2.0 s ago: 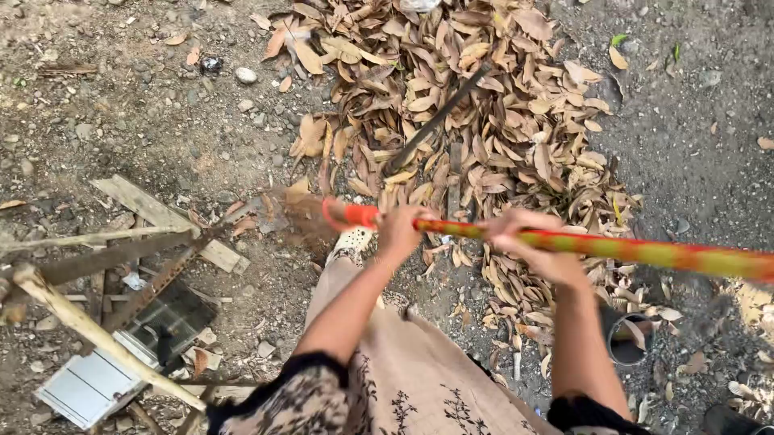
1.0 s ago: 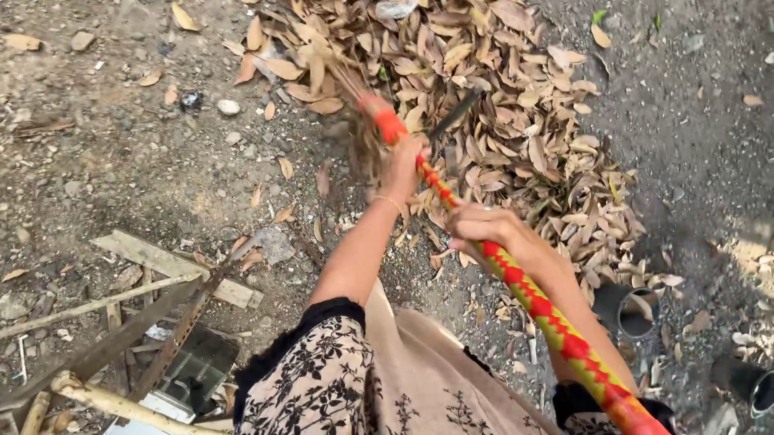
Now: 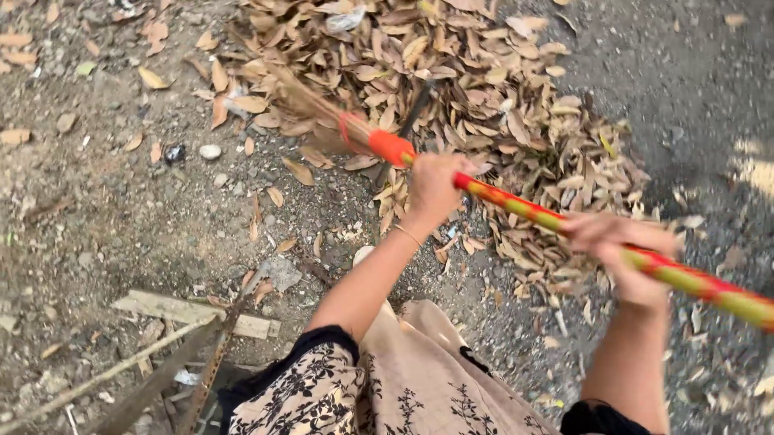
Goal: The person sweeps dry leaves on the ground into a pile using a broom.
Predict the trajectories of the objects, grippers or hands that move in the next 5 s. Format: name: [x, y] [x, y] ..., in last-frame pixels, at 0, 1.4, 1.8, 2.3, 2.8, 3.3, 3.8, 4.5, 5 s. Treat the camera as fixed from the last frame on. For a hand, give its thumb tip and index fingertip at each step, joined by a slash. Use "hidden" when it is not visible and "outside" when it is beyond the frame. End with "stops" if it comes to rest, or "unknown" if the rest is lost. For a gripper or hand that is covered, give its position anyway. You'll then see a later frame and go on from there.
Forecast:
stick broom with red and yellow handle: [462, 181] [666, 374] [655, 343] [675, 342] outside [685, 325] [624, 238] [714, 311] [613, 209]
pile of dry brown leaves: [429, 103] [563, 130] [603, 145] [642, 177] [751, 179] [692, 139] [645, 113] [634, 85] [607, 88]
left hand: [467, 171]/[469, 168] [661, 375]/[676, 368] [618, 327]/[614, 325] [654, 330]/[658, 324] outside [649, 317]/[643, 314] [601, 234]/[596, 227] [679, 314]/[677, 309] [578, 200]/[572, 201]
right hand: [599, 246]/[589, 254] outside [742, 384]/[728, 398] outside outside [764, 409]/[746, 410] [700, 306]/[686, 312] outside [692, 268]/[680, 269]

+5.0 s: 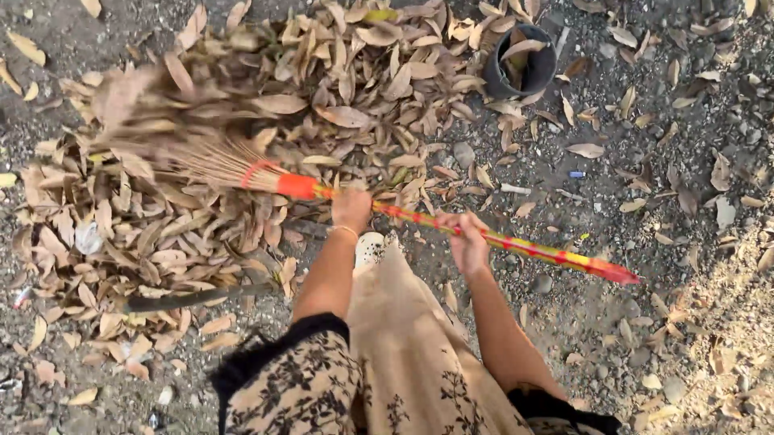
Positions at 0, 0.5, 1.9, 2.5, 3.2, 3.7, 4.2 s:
stick broom with red and yellow handle: [377, 207] [600, 256] [490, 328] [300, 301] [215, 270] [315, 257] [474, 257]
pile of dry brown leaves: [230, 157] [210, 155] [217, 302] [114, 287] [98, 218] [32, 238] [128, 188]
left hand: [363, 202]/[363, 205] [585, 260]/[585, 253] [484, 299]/[490, 293] [313, 275]/[308, 274] [219, 251]/[220, 246] [318, 251]/[321, 242] [478, 246]/[478, 238]
right hand: [467, 217]/[461, 227] outside/[772, 335] [550, 388]/[557, 390] [419, 360]/[411, 361] [263, 272]/[259, 283] [457, 297]/[440, 306] [541, 305]/[521, 314]

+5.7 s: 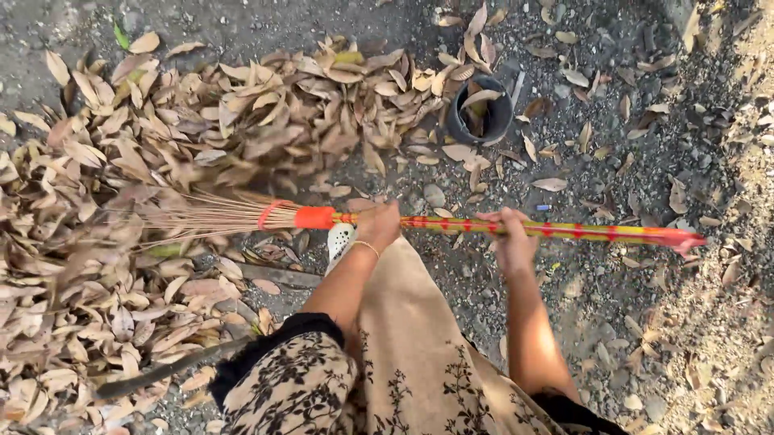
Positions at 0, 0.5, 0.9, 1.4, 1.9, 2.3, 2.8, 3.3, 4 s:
stick broom with red and yellow handle: [406, 221] [508, 151] [401, 179] [485, 168] [407, 169] [411, 169] [421, 177] [438, 182] [370, 189]
pile of dry brown leaves: [151, 205] [116, 173] [110, 171] [104, 140] [92, 166] [66, 159] [75, 173] [40, 195] [29, 195]
left hand: [395, 222]/[394, 212] [504, 154]/[504, 149] [389, 187]/[390, 173] [468, 172]/[473, 157] [406, 177]/[404, 165] [411, 174]/[411, 155] [435, 183]/[431, 177] [442, 187]/[443, 165] [365, 197]/[364, 179]
right hand: [510, 212]/[501, 218] [580, 163]/[565, 167] [490, 173]/[482, 181] [658, 179]/[636, 190] [474, 159]/[466, 167] [565, 166]/[555, 170] [440, 193]/[447, 197] [537, 203]/[536, 225] [496, 161]/[492, 177]

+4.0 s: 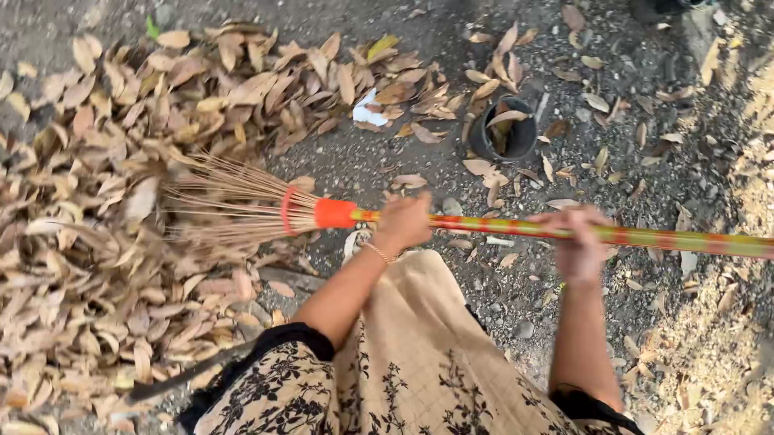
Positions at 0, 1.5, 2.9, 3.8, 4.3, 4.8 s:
stick broom with red and yellow handle: [435, 221] [553, 24] outside outside outside outside
pile of dry brown leaves: [121, 211] [320, 59] [298, 82] [55, 86] [22, 117] outside
left hand: [423, 225]/[422, 207] [547, 48]/[535, 44] [583, 7]/outside outside outside outside
right hand: [576, 215]/[569, 229] outside outside outside outside unknown

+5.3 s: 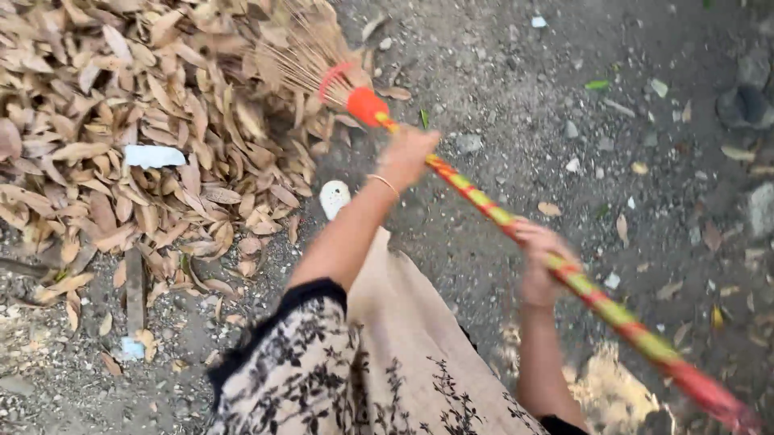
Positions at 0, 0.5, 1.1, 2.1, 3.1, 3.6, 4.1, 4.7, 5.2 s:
stick broom with red and yellow handle: [435, 162] [414, 61] outside outside outside outside [307, 33] [275, 278] [179, 102]
pile of dry brown leaves: [151, 121] [83, 18] [23, 12] outside [185, 16] [184, 12] [181, 45] [88, 197] [19, 206]
left hand: [426, 153]/[431, 147] [414, 89]/[420, 79] outside outside outside outside [311, 39]/[305, 33] [289, 254]/[286, 257] [204, 88]/[183, 83]
right hand: [536, 233]/[528, 235] [497, 30]/[490, 40] outside outside outside outside outside [270, 261]/[277, 255] outside/[224, 11]

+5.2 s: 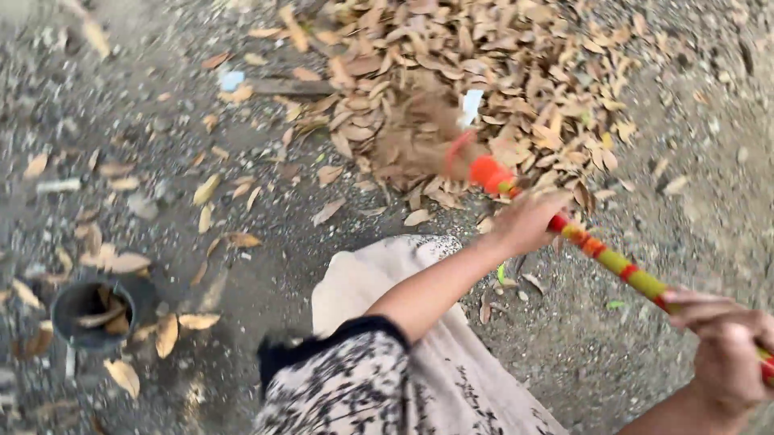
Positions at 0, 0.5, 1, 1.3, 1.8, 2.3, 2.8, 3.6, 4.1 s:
stick broom with red and yellow handle: [561, 225] [603, 208] [711, 156] [723, 218] [660, 144] [771, 190] [685, 167] [739, 215] [690, 186]
pile of dry brown leaves: [466, 97] [554, 77] [617, 55] [641, 54] [612, 51] outside outside outside outside
left hand: [553, 222]/[558, 211] [580, 209]/[580, 211] [687, 157]/[687, 155] [680, 230]/[682, 223] [629, 140]/[629, 139] [751, 201]/[756, 193] [632, 185]/[638, 190] [689, 227]/[695, 229] [647, 195]/[648, 201]
right hand: [699, 316]/[684, 317] [685, 234]/[673, 247] outside/[773, 217] outside [709, 172]/[712, 175] outside outside/[761, 191] outside outside/[760, 227]

